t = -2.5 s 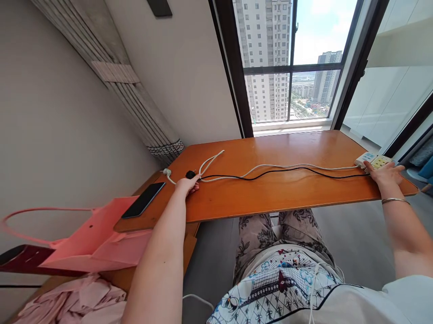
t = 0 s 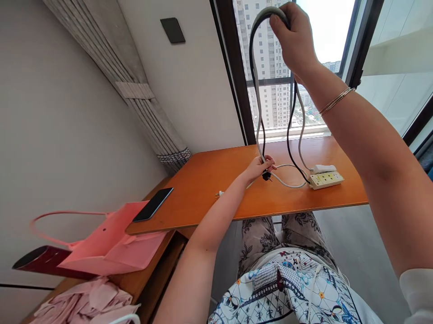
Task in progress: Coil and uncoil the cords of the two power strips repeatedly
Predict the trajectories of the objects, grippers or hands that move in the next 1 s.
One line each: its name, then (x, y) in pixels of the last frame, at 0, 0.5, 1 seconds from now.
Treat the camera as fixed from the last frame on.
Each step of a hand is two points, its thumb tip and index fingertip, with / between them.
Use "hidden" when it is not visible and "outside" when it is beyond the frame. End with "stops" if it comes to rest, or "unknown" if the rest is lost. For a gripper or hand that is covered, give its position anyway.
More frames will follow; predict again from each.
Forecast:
left hand: (276, 160)/(272, 163) (259, 162)/(256, 163) (258, 163)/(249, 164)
right hand: (272, 22)/(276, 24) (284, 31)/(287, 32) (276, 38)/(279, 38)

